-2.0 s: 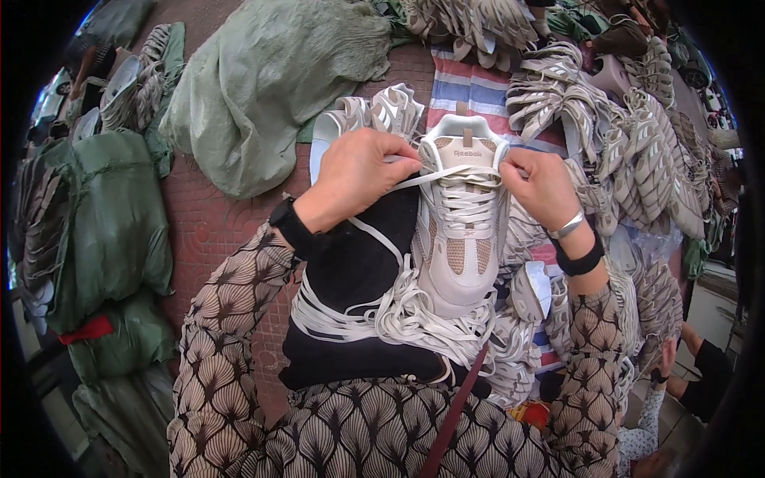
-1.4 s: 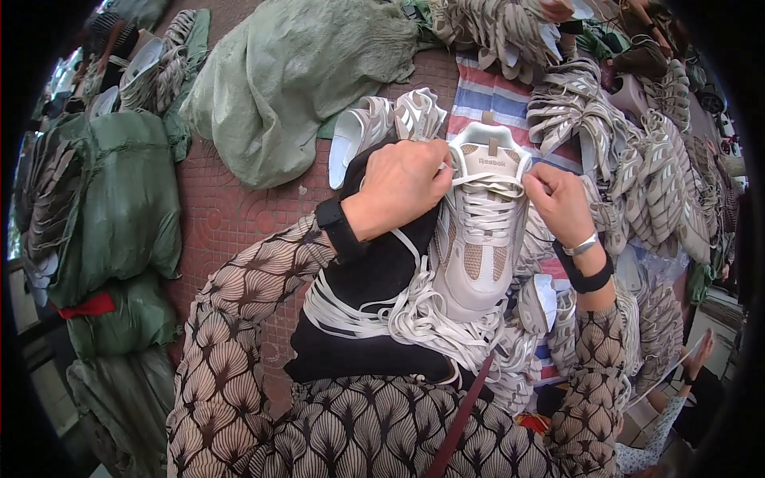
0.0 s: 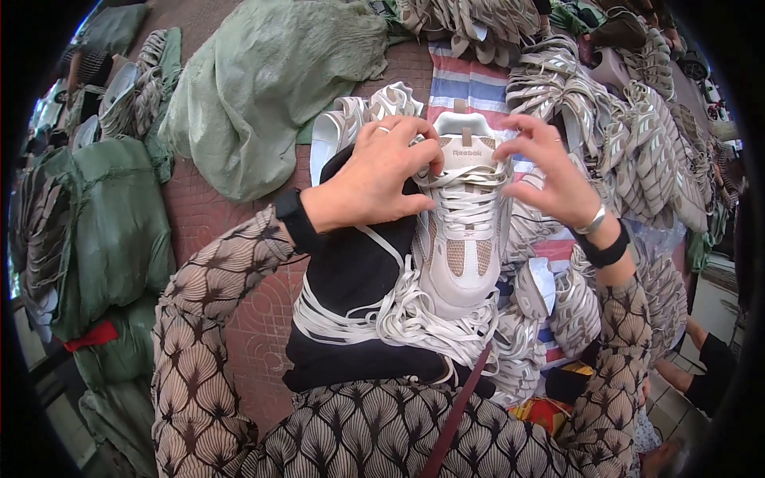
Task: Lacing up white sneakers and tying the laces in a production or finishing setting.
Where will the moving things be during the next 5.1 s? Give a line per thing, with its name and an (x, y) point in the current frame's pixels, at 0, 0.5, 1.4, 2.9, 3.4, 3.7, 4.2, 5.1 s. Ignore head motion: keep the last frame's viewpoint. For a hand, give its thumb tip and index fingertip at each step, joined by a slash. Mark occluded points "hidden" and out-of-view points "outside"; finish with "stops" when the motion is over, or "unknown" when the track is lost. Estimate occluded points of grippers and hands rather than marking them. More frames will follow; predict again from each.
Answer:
laced white and beige sneaker upper: (464, 221) (464, 220) (461, 221) (303, 18) outside (482, 169) hidden hidden
nested white and beige sneaker uppers: hidden hidden hidden (519, 134) (562, 275) (571, 128) (469, 194) (472, 204)
white shoelace: (466, 182) (470, 185) (463, 201) hidden hidden (479, 153) hidden hidden
left hand: (426, 199)/(432, 171) (438, 190)/(438, 175) (421, 256)/(439, 206) (205, 62)/(232, 56) (307, 16)/(310, 6) (452, 234)/(476, 202) (441, 329)/(473, 319) (455, 216)/(473, 182)
right hand: (512, 178)/(507, 154) (506, 194)/(504, 180) (532, 231)/(527, 198) (585, 96)/(588, 96) (586, 199)/(568, 162) (547, 138)/(537, 125) (523, 168)/(524, 168) (509, 283)/(512, 274)

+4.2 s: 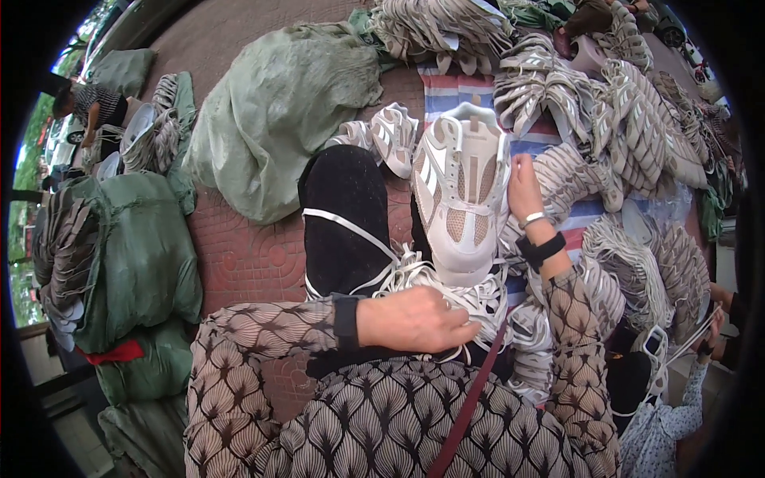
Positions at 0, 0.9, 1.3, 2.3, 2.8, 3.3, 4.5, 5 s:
white shoelace: hidden (503, 269) (565, 346) (531, 219) (494, 266) (475, 273) (457, 203) (452, 206)
left hand: (446, 313)/(476, 300) (435, 196)/(446, 165) (392, 380)/(387, 401) (352, 263)/(353, 282) (435, 277)/(424, 292) (467, 281)/(448, 276) (447, 215)/(442, 203) (442, 215)/(437, 204)
right hand: (510, 158)/(511, 159) (510, 264)/(511, 256) (641, 277)/(629, 273) (661, 184)/(656, 172) (552, 255)/(551, 252) (478, 270)/(475, 272) (475, 204)/(473, 197) (469, 207)/(468, 206)

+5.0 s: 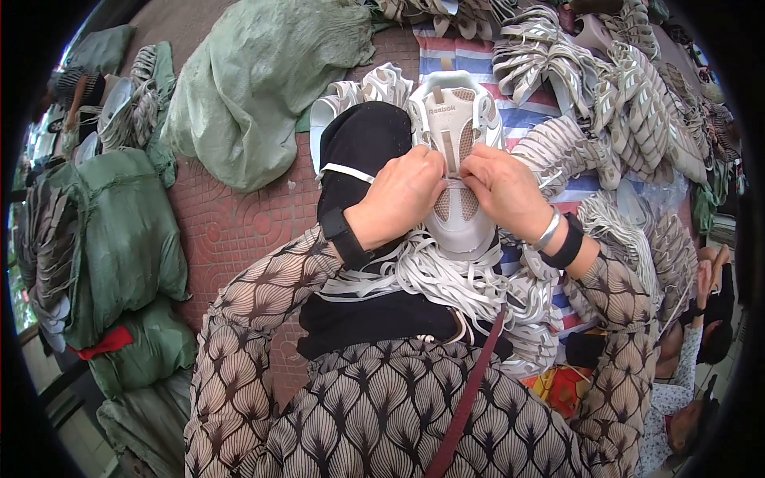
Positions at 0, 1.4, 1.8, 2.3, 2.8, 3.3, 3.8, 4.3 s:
white shoelace: (453, 177) (456, 169) (438, 169) (446, 169) (450, 171) (407, 178) (434, 177) (462, 172)
left hand: (441, 185)/(436, 174) (376, 154)/(372, 146) (130, 217)/(133, 210) (109, 252)/(110, 242) (94, 301)/(98, 291) (90, 296)/(97, 288) (120, 183)/(126, 174) (423, 170)/(422, 159)
right hand: (471, 179)/(470, 178) (507, 202)/(512, 216) (634, 170)/(623, 161) (512, 164)/(509, 144) (599, 148)/(596, 136) unknown

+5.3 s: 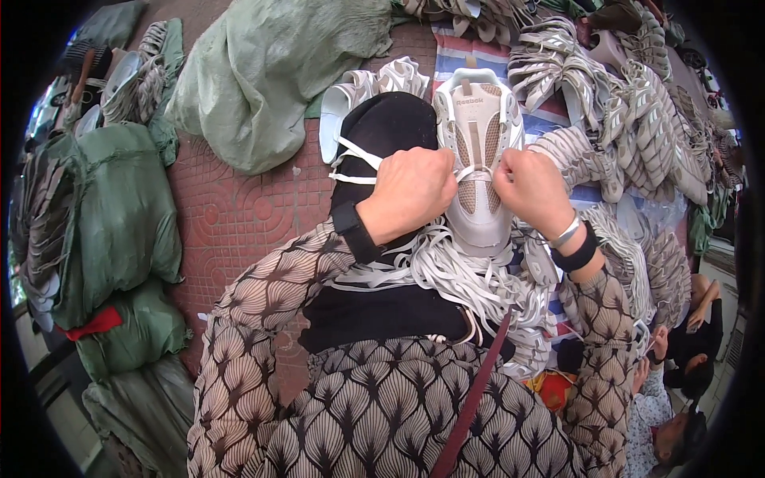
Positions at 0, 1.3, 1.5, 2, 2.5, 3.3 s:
white shoelace: (475, 172) (476, 174) (477, 172) (492, 178) stops
left hand: (447, 174)/(439, 176) (454, 164)/(448, 163) (454, 160)/(445, 160) (473, 176)/(482, 169) (478, 172)/(479, 166) (485, 173)/(482, 169)
right hand: (501, 171)/(507, 177) (508, 188)/(506, 166) (503, 187)/(502, 163) (512, 187)/(509, 166) (504, 184)/(508, 172) (507, 170)/(508, 170)

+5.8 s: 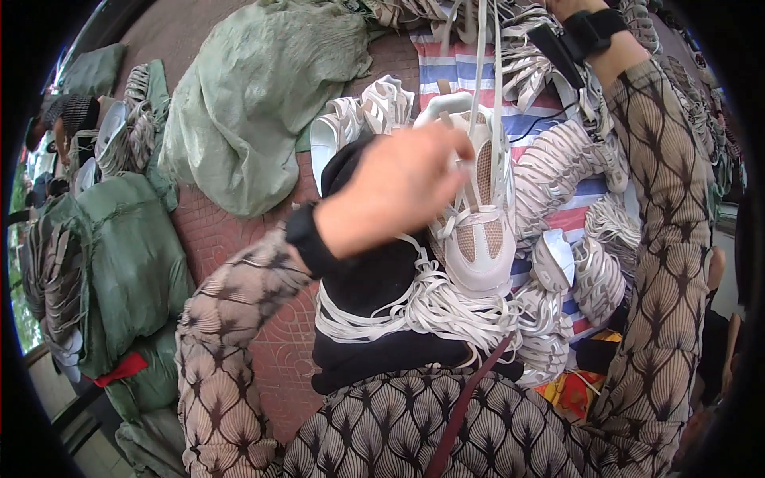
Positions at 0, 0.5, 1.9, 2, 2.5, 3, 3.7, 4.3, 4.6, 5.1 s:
white shoelace: (478, 213) (478, 104) (466, 162) (465, 163) (464, 196) (452, 210) (471, 210) (471, 210) (473, 209) (467, 214)
left hand: (462, 173)/(462, 156) (506, 212)/(502, 198) (418, 44)/(478, 73) (415, 40)/(474, 66) (94, 178)/(107, 166) (120, 235)/(124, 226) (423, 209)/(419, 207) (436, 215)/(421, 218) (439, 214)/(424, 215) (424, 211)/(437, 186)
right hand: outside outside (467, 163)/(458, 186) (464, 161)/(457, 191) unknown

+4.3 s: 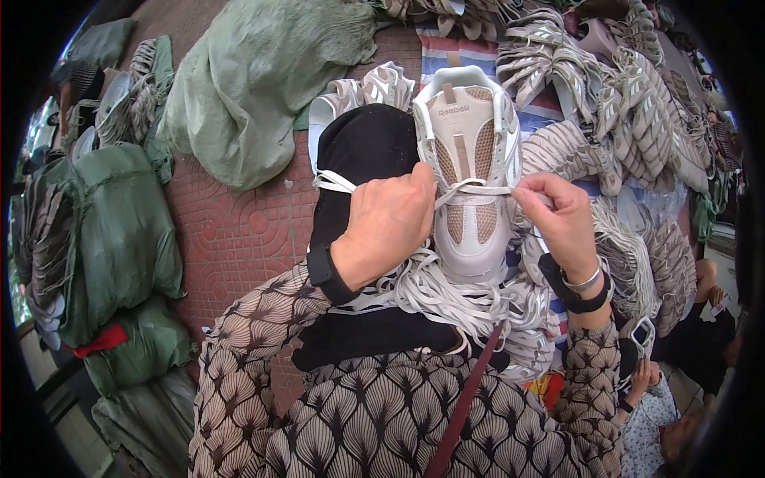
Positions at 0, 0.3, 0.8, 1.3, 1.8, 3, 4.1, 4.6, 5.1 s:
white shoelace: (471, 189) (473, 188) (467, 192) (469, 193) (474, 190) (464, 175) (473, 182) (489, 184) (480, 199)
left hand: (434, 191)/(420, 193) (438, 190)/(422, 190) (423, 185)/(439, 160) (445, 190)/(431, 186) (462, 166)/(451, 166) outside (438, 176)/(436, 168) (462, 200)/(464, 192) (457, 177)/(471, 158)
right hand: (518, 197)/(521, 197) (514, 196)/(514, 196) (501, 187)/(506, 182) (499, 195)/(507, 190) (504, 178)/(507, 181) outside outside outside outside

